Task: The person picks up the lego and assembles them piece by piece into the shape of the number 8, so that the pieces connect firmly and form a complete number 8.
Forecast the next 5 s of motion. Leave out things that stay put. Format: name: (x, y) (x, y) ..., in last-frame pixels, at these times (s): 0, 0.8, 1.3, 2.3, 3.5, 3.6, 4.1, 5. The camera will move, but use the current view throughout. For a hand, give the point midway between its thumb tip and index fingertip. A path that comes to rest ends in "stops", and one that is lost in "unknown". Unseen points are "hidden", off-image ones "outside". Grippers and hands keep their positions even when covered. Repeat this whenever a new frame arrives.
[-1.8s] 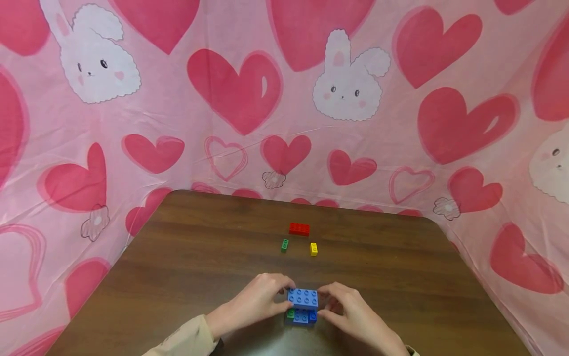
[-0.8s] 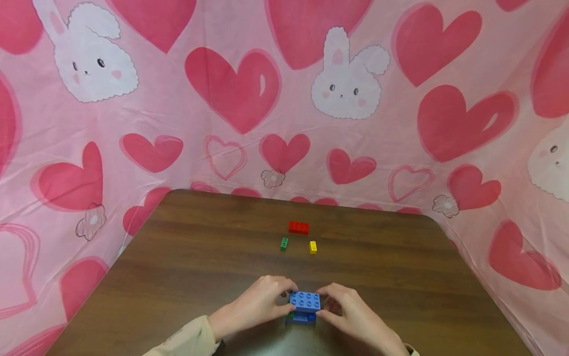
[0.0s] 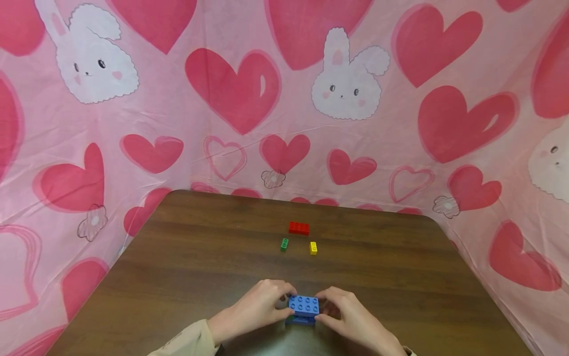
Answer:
left hand: (296, 310) (296, 311) (296, 311) (295, 312) (295, 313) (295, 313) (295, 313) (285, 288)

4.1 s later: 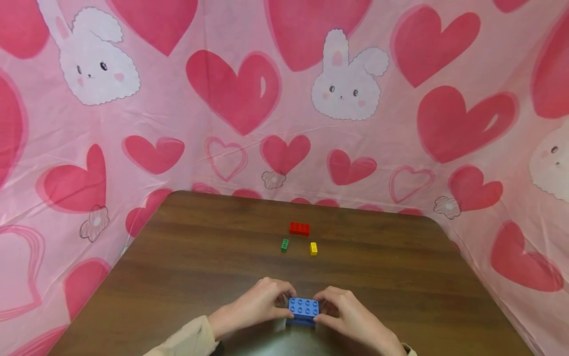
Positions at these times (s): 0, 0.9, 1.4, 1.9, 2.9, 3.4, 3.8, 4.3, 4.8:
left hand: (295, 313) (285, 289) (283, 265) (286, 250) (287, 246) (286, 246) (287, 246) (287, 252) (289, 260)

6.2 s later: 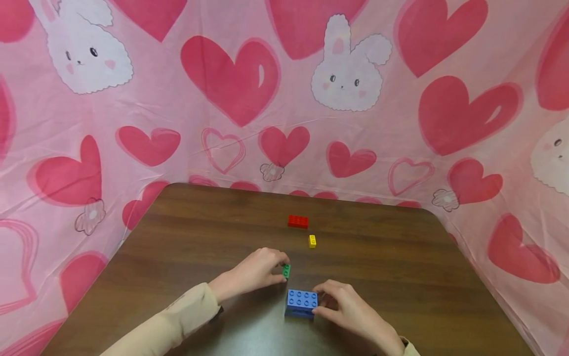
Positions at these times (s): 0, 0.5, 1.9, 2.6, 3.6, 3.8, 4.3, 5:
small green lego brick: (286, 271) (288, 276) (292, 293) stops
left hand: (287, 277) (290, 283) (293, 301) stops
right hand: (312, 308) (312, 308) (312, 308) (311, 308) (312, 308) (311, 309) (312, 309) (319, 274)

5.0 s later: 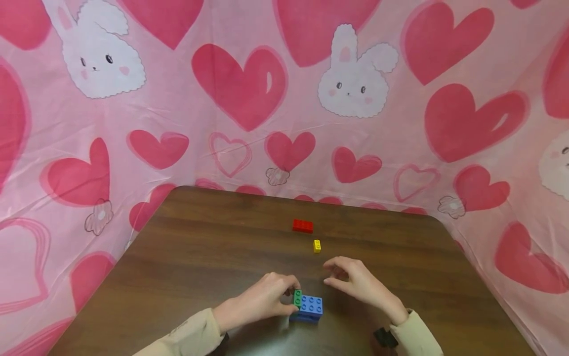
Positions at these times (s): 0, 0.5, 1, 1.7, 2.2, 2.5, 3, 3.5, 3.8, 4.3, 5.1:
small yellow lego brick: (317, 245) (317, 245) (317, 245) (316, 246) (316, 247) (315, 246) (316, 246) (319, 248) (320, 253) (320, 262) (323, 275)
right hand: (324, 279) (325, 265) (323, 254) (320, 248) (317, 248) (317, 249) (317, 249) (320, 251) (322, 256) (322, 266) (324, 280)

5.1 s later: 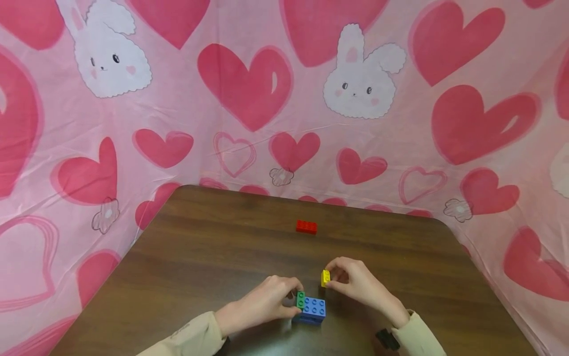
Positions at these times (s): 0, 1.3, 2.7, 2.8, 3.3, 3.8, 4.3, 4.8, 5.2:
small yellow lego brick: (325, 278) (326, 293) (324, 302) stops
left hand: (303, 309) (302, 308) (302, 307) (302, 307) (301, 307) (301, 307) (301, 305) (295, 264) (297, 241)
right hand: (327, 283) (326, 301) (323, 310) stops

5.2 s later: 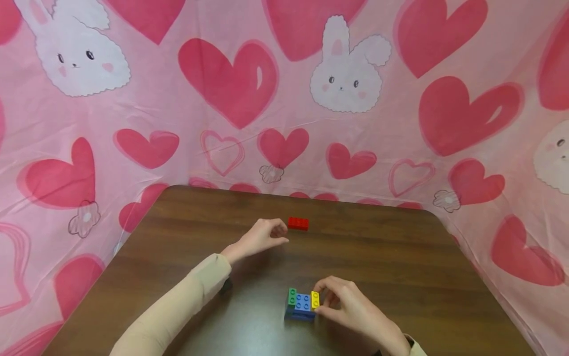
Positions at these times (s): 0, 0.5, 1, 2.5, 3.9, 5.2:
large red lego brick: (298, 223) (298, 223) (299, 223) (299, 223) (298, 239) (302, 268)
left hand: (287, 239) (291, 224) (293, 222) (291, 224) (290, 241) (290, 271)

